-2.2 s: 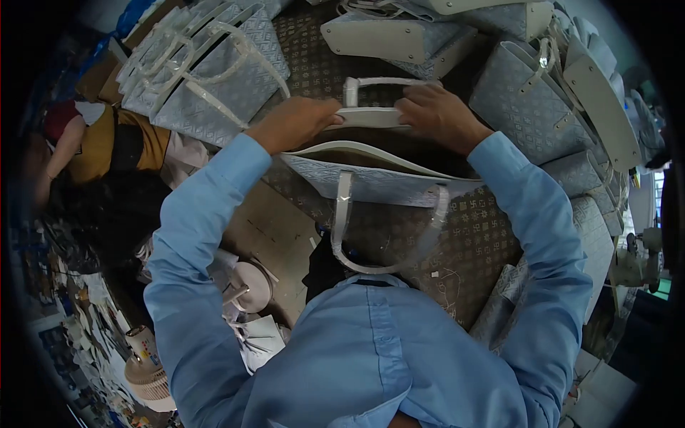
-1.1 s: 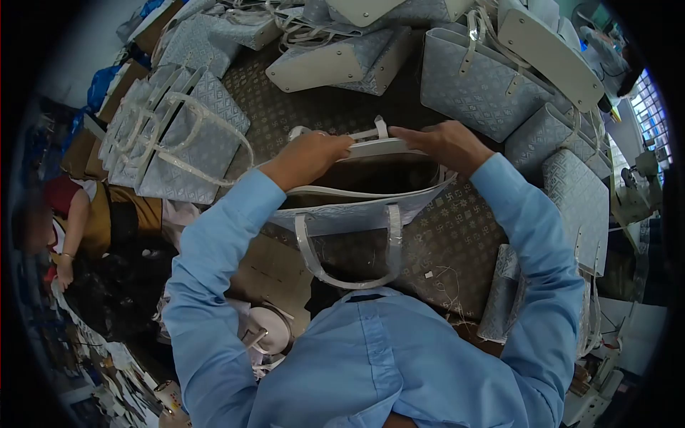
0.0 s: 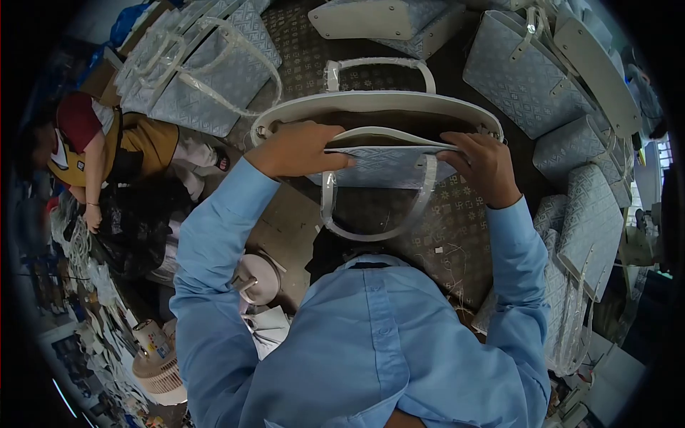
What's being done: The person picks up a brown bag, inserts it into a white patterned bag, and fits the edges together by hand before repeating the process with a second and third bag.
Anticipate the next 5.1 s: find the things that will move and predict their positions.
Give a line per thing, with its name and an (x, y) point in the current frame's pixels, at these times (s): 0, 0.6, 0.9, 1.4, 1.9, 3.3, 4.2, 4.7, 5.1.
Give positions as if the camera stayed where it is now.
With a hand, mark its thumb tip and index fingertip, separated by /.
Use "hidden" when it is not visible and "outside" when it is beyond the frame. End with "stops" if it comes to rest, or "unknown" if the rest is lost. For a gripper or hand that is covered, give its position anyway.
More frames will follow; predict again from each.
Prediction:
brown lining bag: (380, 119) (389, 121) (388, 125) (385, 125) (384, 125) (376, 133) (377, 129) (371, 135) (369, 136)
left hand: (350, 163)/(342, 141) (376, 170)/(382, 146) (383, 173)/(390, 153) (385, 168)/(386, 153) (380, 169)/(379, 155) (356, 178)/(356, 171) (351, 168)/(344, 148) (336, 179)/(339, 171) (377, 176)/(370, 167)
right hand: (441, 156)/(445, 135) (444, 162)/(441, 140) (445, 170)/(440, 145) (400, 168)/(400, 152) (399, 166)/(397, 152) (390, 175)/(388, 162) (377, 166)/(384, 152) (371, 170)/(385, 161) (398, 166)/(405, 152)

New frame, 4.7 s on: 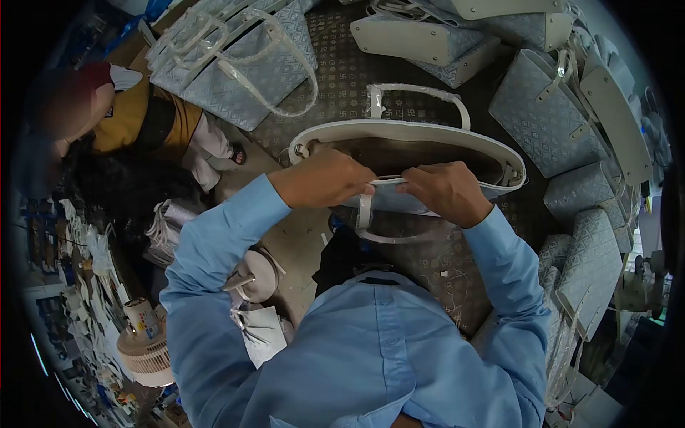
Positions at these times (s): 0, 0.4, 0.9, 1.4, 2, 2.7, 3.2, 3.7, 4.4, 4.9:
white patterned tote bag: (401, 182) (406, 186) (424, 184) (432, 185) (430, 195) (432, 200) (434, 194) (413, 193) (382, 199) (345, 182)
brown lining bag: (407, 156) (406, 158) (430, 159) (436, 156) (443, 157) (436, 162) (437, 165) (412, 173) (380, 179) (347, 170)
left hand: (367, 193)/(369, 186) (407, 196)/(401, 187) (456, 199)/(457, 177) (476, 208)/(466, 200) (489, 202)/(478, 204) (481, 204)/(466, 201) (475, 207)/(469, 199) (484, 211)/(476, 204) (301, 218)/(305, 203) (277, 172)/(299, 153)
right hand: (401, 190)/(415, 183) (429, 190)/(437, 178) (518, 202)/(523, 187) (487, 206)/(491, 196) (518, 172)/(513, 155) (481, 205)/(489, 190) (480, 202)/(483, 191) (495, 202)/(496, 198) (471, 196)/(478, 192) (298, 219)/(297, 197)

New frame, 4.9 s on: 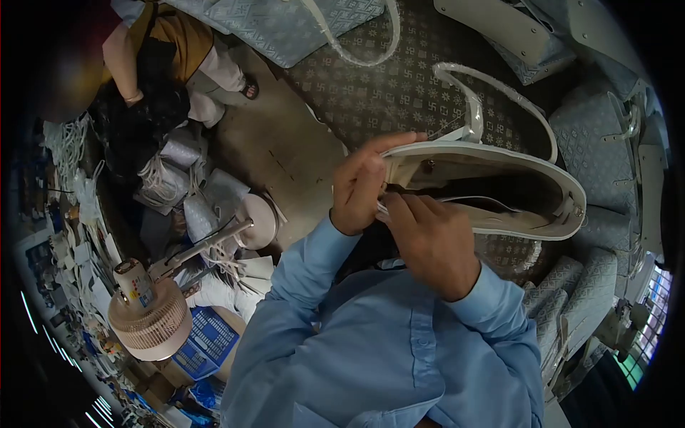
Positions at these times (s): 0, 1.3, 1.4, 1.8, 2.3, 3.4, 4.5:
white patterned tote bag: (476, 203) (494, 205) (485, 199) (483, 196) (513, 187) (527, 245) (497, 213)
brown lining bag: (482, 189) (510, 201) (501, 196) (499, 192) (504, 188) (542, 233) hidden
left hand: (385, 161)/(416, 140) (394, 158)/(411, 124) (387, 154)/(395, 121) (418, 170)/(408, 124) (415, 123)/(426, 110) (534, 116)/(529, 117) (481, 130)/(462, 128)
right hand: (389, 223)/(395, 195) (412, 221)/(425, 211) (407, 229)/(420, 216) (586, 216)/(608, 203) (567, 238)/(561, 216) (547, 322)/(542, 307) (489, 277)/(475, 273)

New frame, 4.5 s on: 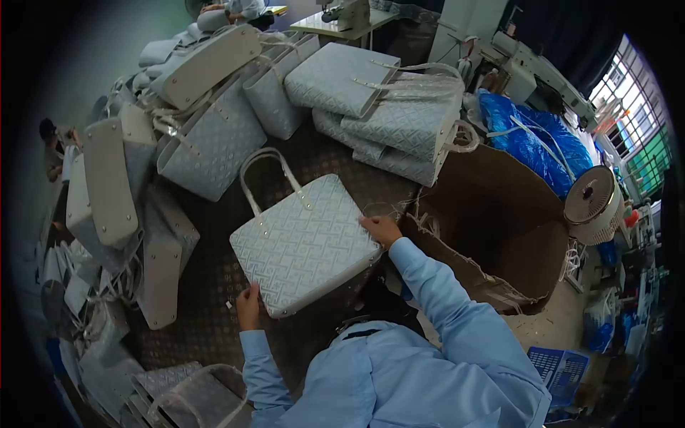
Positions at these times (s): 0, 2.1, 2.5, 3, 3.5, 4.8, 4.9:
white patterned tote bag: (306, 244) (333, 157) (333, 157) (333, 157) hidden hidden hidden
white patterned tote bag: (198, 401) (198, 401) (198, 401) (213, 325) (249, 255) (208, 349) hidden
left hand: (252, 281)/(259, 292) (317, 300)/(319, 291) outside (274, 355)/(243, 373) (307, 313)/(288, 321) outside outside
right hand: (361, 218)/(365, 226) (384, 63)/(390, 51) outside/(217, 418) (210, 360)/(217, 357) (279, 248)/(278, 246) (259, 408)/(245, 398) (258, 408)/(244, 397)

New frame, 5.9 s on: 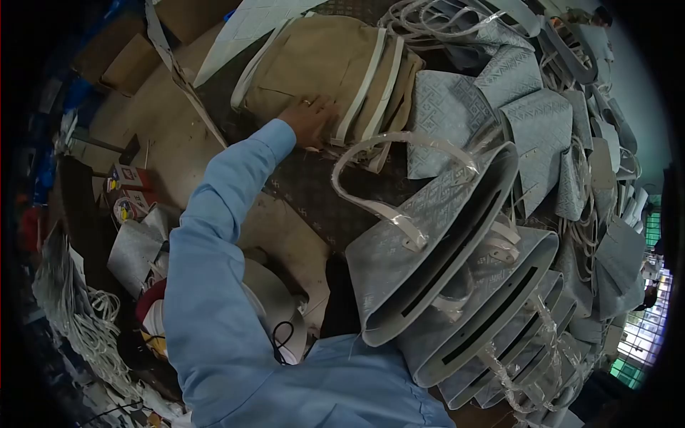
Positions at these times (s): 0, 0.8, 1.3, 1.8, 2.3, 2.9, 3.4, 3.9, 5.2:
white patterned tote bag: (530, 358) (530, 358) (530, 358) (530, 358) (530, 358) (530, 358) (515, 367) (509, 361) (527, 358)
brown lining bag: (316, 73) (318, 70) (305, 53) outside hidden (574, 388) outside (515, 421) outside
left hand: (313, 145)/(328, 109) (299, 131)/(311, 119) (258, 10)/(256, 20) unknown
right hand: (565, 395)/(564, 393) (376, 131)/(369, 123) (373, 135)/(366, 126) (342, 126)/(347, 114) (630, 317)/(635, 244) outside/(592, 419) outside outside outside

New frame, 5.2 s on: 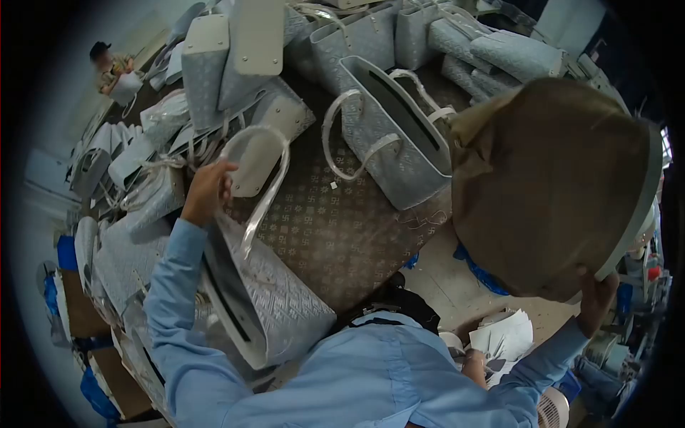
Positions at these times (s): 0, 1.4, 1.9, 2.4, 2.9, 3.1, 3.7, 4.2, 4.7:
white patterned tote bag: (394, 134) (394, 134) (390, 139) (422, 140) (399, 147) (397, 140) (396, 135) (425, 152) (425, 152)
white patterned tote bag: (265, 294) (265, 225) stops
brown lining bag: (551, 187) (513, 80) (495, 79) (472, 80) (445, 82) (436, 77) (427, 116) (422, 114) (436, 124)
left hand: (223, 157)/(235, 169) (428, 172)/(430, 141) (451, 181)/(451, 176) (477, 188)/(471, 157) (448, 169)/(433, 140) (446, 167)/(434, 139) (445, 170)/(432, 144) (412, 114)/(395, 105) (390, 115)/(387, 116)
right hand: (584, 269)/(589, 260) (534, 54)/(525, 46) unknown

